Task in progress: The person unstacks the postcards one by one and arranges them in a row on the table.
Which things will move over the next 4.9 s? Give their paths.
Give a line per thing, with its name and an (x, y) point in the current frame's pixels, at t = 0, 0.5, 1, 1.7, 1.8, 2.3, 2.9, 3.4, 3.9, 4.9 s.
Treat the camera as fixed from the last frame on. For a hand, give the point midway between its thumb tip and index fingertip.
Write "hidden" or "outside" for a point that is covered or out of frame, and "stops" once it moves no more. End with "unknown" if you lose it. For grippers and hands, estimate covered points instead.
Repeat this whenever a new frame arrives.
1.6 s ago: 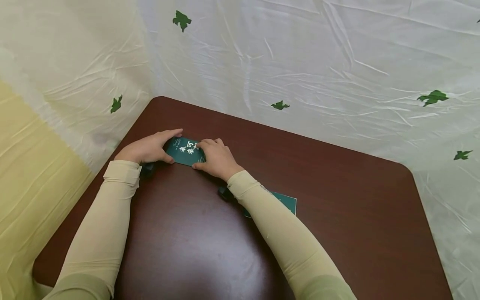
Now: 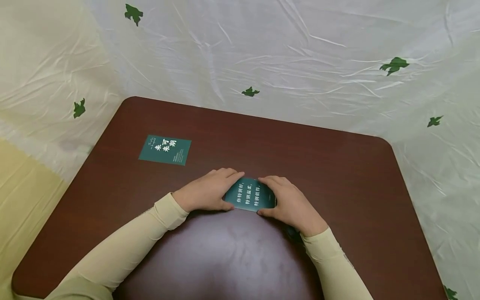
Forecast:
green postcard with three text lines: (251, 194) (249, 194) (236, 183) (208, 158) (207, 158) (202, 156) (201, 155) (208, 152) stops
white postcard with red text: hidden hidden (245, 197) (245, 197) (245, 197) (245, 197) (245, 197) (245, 197) (250, 194) (251, 183)
left hand: (247, 189) (247, 188) (235, 175) (212, 153) (211, 152) (207, 151) (206, 151) (236, 170) (247, 189) (249, 179)
right hand: (265, 195) (264, 194) (253, 182) (230, 158) (228, 157) (225, 155) (223, 156) (244, 170) (265, 193) (262, 181)

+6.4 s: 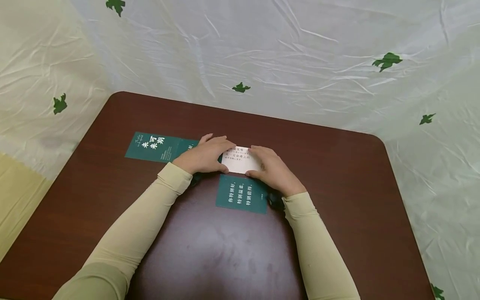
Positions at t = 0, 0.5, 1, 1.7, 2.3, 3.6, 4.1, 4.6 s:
green postcard with three text lines: (241, 194) (241, 194) (241, 194) (241, 196) (240, 195) (253, 187) (279, 171) (291, 168)
left hand: (241, 158) (240, 160) (244, 161) (242, 194) (242, 193) (255, 182) (280, 166) (291, 162)
right hand: (255, 161) (254, 163) (257, 160) (247, 195) (253, 195) (267, 188) (291, 171) (302, 166)

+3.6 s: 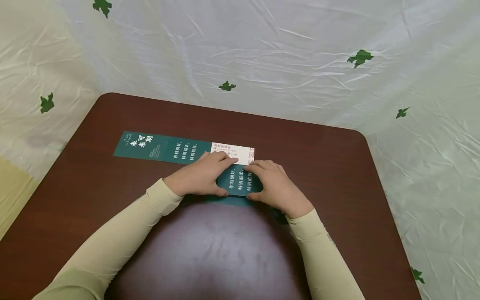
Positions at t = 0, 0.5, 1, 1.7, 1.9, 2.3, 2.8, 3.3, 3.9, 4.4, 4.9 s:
green postcard with three text lines: (240, 180) (266, 165) (280, 162) (279, 161) stops
green postcard with two text lines: (232, 200) (232, 200) (232, 200) (232, 200) (232, 200) (232, 200) (229, 187) (229, 188) (228, 191) (228, 190) (240, 190)
left hand: (242, 176) (266, 161) (277, 158) (273, 158) (264, 160) (231, 179) (227, 187) (226, 188) (227, 190) (228, 189) (237, 187)
right hand: (254, 182) (277, 166) (288, 161) (286, 159) (282, 157) (257, 182) (248, 192) (249, 193) (248, 193) (247, 193) (255, 190)

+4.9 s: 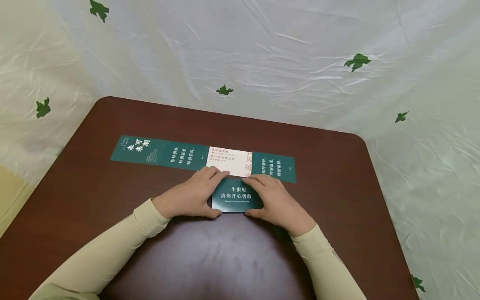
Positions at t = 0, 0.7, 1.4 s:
green postcard with two text lines: (236, 195) (298, 174) (314, 170)
left hand: (234, 191) (295, 171) (314, 167)
right hand: (253, 194) (312, 176) (328, 170)

